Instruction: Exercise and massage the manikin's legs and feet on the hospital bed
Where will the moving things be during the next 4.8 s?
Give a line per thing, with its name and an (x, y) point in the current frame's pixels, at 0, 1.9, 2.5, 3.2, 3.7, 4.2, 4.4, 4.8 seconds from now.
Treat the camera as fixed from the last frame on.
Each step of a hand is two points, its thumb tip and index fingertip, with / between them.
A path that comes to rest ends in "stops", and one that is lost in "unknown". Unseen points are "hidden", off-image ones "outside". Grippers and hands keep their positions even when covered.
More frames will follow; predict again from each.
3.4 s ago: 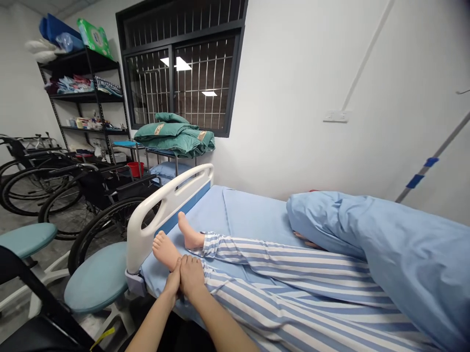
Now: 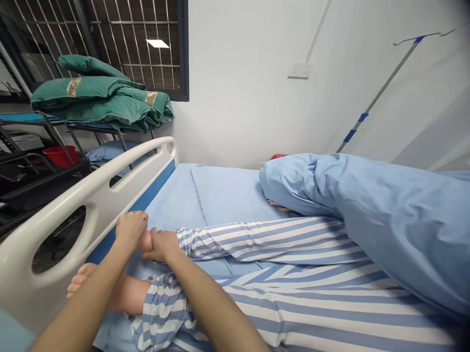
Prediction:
manikin's left foot and lower leg: (125, 294) (125, 294) (125, 294) (114, 294) (117, 293) (107, 302) (103, 305) (109, 303)
manikin's right foot and lower leg: (147, 241) (144, 243) (131, 259) stops
right hand: (141, 258)/(153, 237) (141, 258)/(153, 239) (135, 266)/(140, 251) (115, 326)/(131, 284) (115, 324)/(132, 284) (112, 332)/(129, 290) stops

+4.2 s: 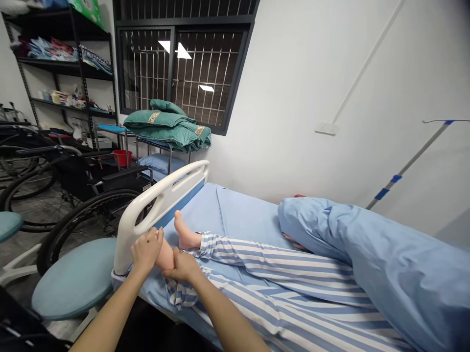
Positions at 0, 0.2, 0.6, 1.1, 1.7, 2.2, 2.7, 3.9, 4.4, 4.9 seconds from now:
manikin's left foot and lower leg: (164, 256) (163, 256) (165, 258) (168, 256) (166, 256) (166, 257) (157, 248) (164, 255) stops
manikin's right foot and lower leg: (185, 235) (185, 235) (185, 235) (185, 235) (185, 235) (185, 235) (185, 235) (185, 235) (182, 225) (182, 223)
left hand: (161, 230)/(156, 235) (159, 232)/(157, 236) (167, 232)/(163, 236) (170, 225)/(166, 228) (161, 230)/(157, 235) (164, 230)/(163, 234) (164, 238)/(162, 238) unknown
right hand: (163, 278)/(172, 258) (163, 279)/(172, 258) (164, 279)/(173, 259) (165, 275)/(174, 257) (163, 277)/(174, 260) (163, 277)/(174, 259) (166, 273)/(173, 264) (173, 255)/(176, 250) (181, 247)/(184, 230) (182, 242)/(186, 230)

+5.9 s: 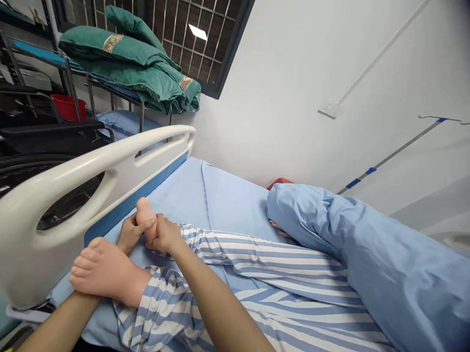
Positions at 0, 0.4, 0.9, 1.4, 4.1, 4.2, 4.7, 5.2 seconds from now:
manikin's right foot and lower leg: (147, 219) (146, 217) (146, 218) (147, 218) (154, 229) stops
left hand: (152, 217)/(149, 222) (154, 222)/(144, 233) (144, 225)/(133, 226) (152, 216)/(147, 217) (110, 265)/(108, 254) (110, 264)/(107, 252) (109, 274)/(106, 262) (108, 270)/(101, 262)
right hand: (146, 246)/(156, 222) (146, 247)/(156, 223) (146, 249)/(155, 223) (145, 247)/(156, 223) (110, 319)/(129, 270) stops

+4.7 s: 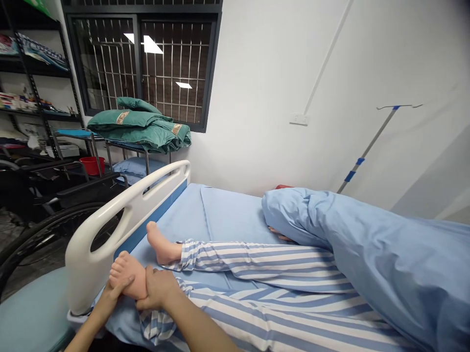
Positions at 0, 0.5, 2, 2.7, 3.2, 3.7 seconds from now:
manikin's left foot and lower leg: (131, 276) (132, 276) (132, 277) (130, 278) (129, 285) (129, 285)
left hand: (132, 280)/(129, 274) (131, 277)/(126, 273) (130, 276)/(129, 268) (134, 280)/(129, 296) (155, 330)/(155, 313) (145, 324)/(137, 331)
right hand: (136, 312)/(147, 277) (136, 311)/(147, 278) (139, 307)/(146, 280) (138, 307)/(146, 279) (154, 281)/(158, 268) (241, 309)/(235, 297)

